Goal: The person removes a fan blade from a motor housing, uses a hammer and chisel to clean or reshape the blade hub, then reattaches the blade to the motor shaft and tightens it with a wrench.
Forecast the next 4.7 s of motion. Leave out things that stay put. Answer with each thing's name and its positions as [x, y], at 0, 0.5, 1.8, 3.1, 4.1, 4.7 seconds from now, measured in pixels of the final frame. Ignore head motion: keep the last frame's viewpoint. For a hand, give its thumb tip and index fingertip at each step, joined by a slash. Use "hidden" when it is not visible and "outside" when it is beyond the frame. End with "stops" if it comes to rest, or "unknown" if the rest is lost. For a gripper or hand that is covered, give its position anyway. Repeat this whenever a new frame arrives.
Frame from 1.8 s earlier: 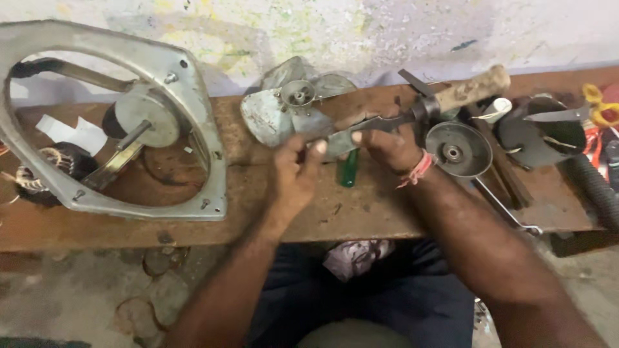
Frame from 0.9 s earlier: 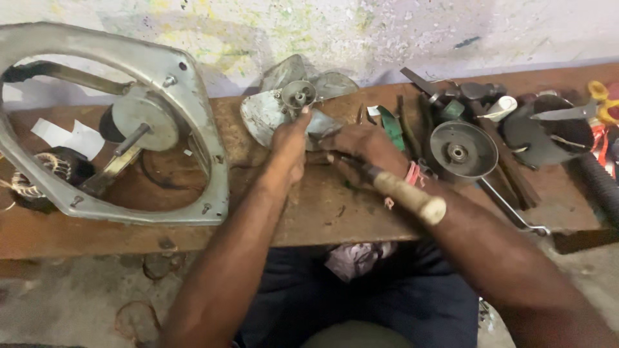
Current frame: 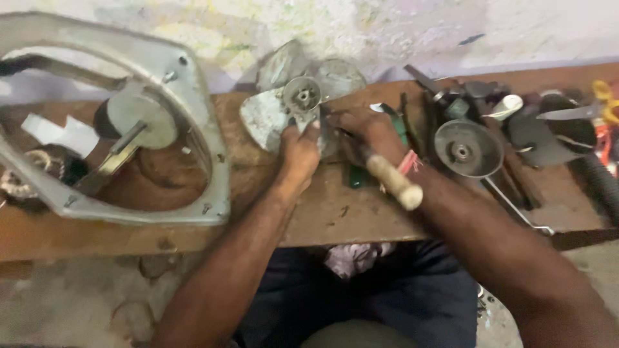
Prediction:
wooden-handled chisel: [368, 159] [383, 155] [382, 92] hidden hidden [414, 162]
four-bladed metal fan blade: [303, 95] [312, 87] [283, 195] [367, 144] [414, 120] [529, 125]
metal fan housing with motor: [128, 118] [128, 118] [128, 118] [128, 110] [272, 94] [296, 85]
left hand: [315, 123]/[320, 127] [323, 123]/[328, 123] [293, 236]/[297, 223] [149, 110]/[115, 108] [292, 76]/[266, 71] [318, 87]/[283, 99]
right hand: [340, 137]/[331, 128] [354, 127]/[348, 113] [365, 134]/[369, 119] [425, 150]/[406, 133] [458, 157]/[461, 154] [579, 177]/[608, 173]

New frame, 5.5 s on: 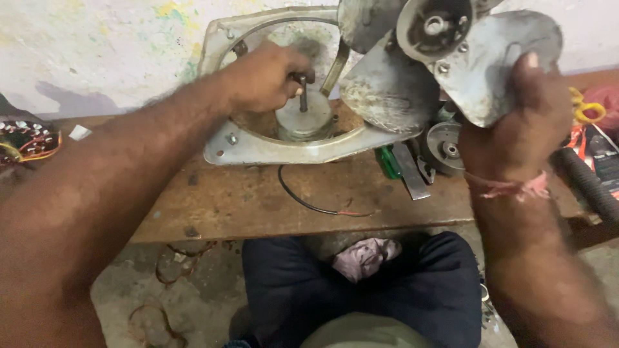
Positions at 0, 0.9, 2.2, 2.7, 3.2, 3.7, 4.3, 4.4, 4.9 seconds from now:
four-bladed metal fan blade: [434, 27] [428, 33] [378, 15] [317, 47] [290, 69] [301, 73] [290, 75] [291, 77] [290, 82]
left hand: [299, 88]/[309, 79] [310, 88]/[302, 78] [302, 4]/outside [320, 38]/[303, 9] [283, 82]/[285, 56] [290, 75]/[285, 70] [294, 100]/[287, 62] [296, 108]/[287, 61] [293, 110]/[284, 63]
right hand: [534, 62]/[515, 71] [521, 65]/[522, 70] [451, 33]/outside [384, 77]/[381, 54] [385, 119]/[395, 78] [356, 167]/[416, 114] [344, 183]/[357, 149] [342, 186]/[351, 157] [348, 180]/[357, 161]

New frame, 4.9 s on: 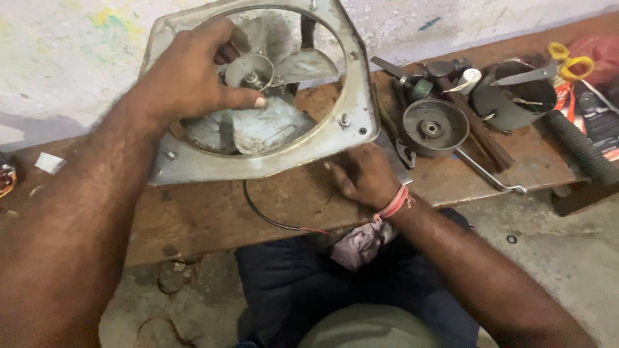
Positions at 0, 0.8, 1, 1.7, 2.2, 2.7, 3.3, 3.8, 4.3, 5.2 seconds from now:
four-bladed metal fan blade: [251, 75] [254, 75] [257, 77] [257, 74] [259, 74] [261, 71] stops
green-handled screwdriver: hidden [378, 135] [409, 124] [381, 113] [380, 117] [383, 117] [384, 114] [386, 108] [382, 108] [382, 112]
left hand: [258, 105]/[240, 55] [260, 108]/[240, 78] [262, 108]/[243, 80] [271, 105]/[251, 75] [271, 106]/[251, 79] [268, 100]/[248, 76] [268, 100]/[249, 72] stops
right hand: [329, 168]/[336, 148] [385, 143]/[390, 123] [450, 116]/[448, 109] [414, 113]/[415, 99] [389, 120]/[397, 106] [394, 113]/[393, 98] [390, 113]/[390, 98] [393, 109]/[391, 95] [390, 105]/[387, 87] [390, 108]/[385, 93]

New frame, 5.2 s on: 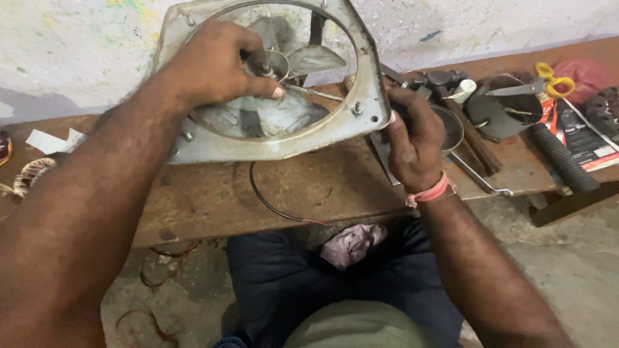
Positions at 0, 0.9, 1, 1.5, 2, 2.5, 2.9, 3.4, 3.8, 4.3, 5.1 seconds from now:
green-handled screwdriver: [391, 111] [375, 113] [376, 112] [377, 110] [377, 109] [378, 110] [378, 111] [377, 111] [378, 111] [378, 111] [387, 108]

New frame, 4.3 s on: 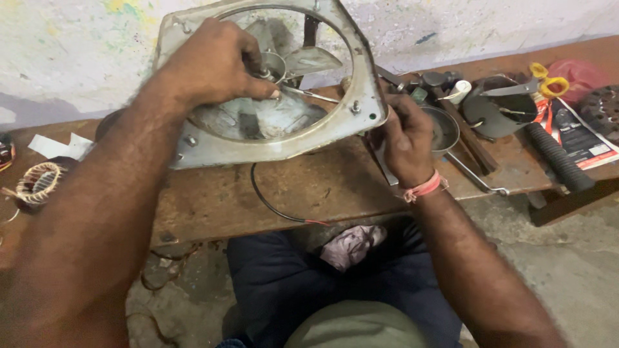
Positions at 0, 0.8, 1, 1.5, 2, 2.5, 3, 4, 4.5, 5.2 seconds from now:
green-handled screwdriver: [373, 113] [384, 109] [373, 112] [373, 111] [375, 111] [366, 162] [362, 162] [362, 165] [363, 165] [345, 175]
left hand: [270, 96]/[254, 68] [270, 95]/[253, 67] [268, 94]/[250, 68] [272, 94]/[251, 71] [277, 93]/[250, 47] [244, 90]/[282, 54] [267, 48]/[254, 21] [280, 27]/[246, 19] [265, 84]/[261, 49] [277, 68]/[236, 72]
right hand: [383, 109]/[374, 106] [381, 113]/[382, 105] [383, 104]/[376, 110] [376, 112]/[382, 106] [382, 111]/[381, 119] [388, 169]/[395, 170] [384, 171]/[391, 171] [386, 174]/[393, 170] [392, 173]/[392, 166] [428, 168]/[437, 156]

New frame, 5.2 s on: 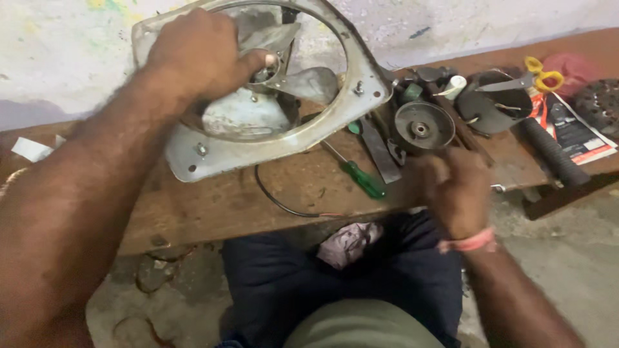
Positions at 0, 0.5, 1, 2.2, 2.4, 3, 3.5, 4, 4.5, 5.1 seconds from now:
four-bladed metal fan blade: [264, 68] [265, 67] [267, 68] [292, 98] [296, 123] [296, 103] [298, 108] stops
metal fan housing with motor: [265, 85] [270, 84] [270, 84] [284, 103] [284, 117] [286, 88] [284, 89] [292, 90] stops
offset ring wrench: [493, 187] [459, 167] [460, 164] [413, 128] [404, 165] [376, 141] [360, 157] [353, 160] [360, 155] [370, 143]
left hand: [269, 62]/[227, 67] [253, 65]/[256, 49] [252, 60]/[257, 48] [277, 104]/[261, 77] [278, 123]/[268, 91] [284, 101]/[274, 88] [298, 122]/[276, 95] [312, 128]/[281, 96] [314, 129]/[282, 94] [314, 130]/[277, 93]
right hand: [425, 164]/[434, 152] [458, 179]/[465, 167] [498, 161]/[488, 139] [378, 116]/[374, 128] [389, 155]/[379, 147] [364, 131]/[358, 122] [341, 143]/[340, 133] [341, 150]/[338, 138] [344, 149]/[346, 139] [359, 141]/[374, 133]

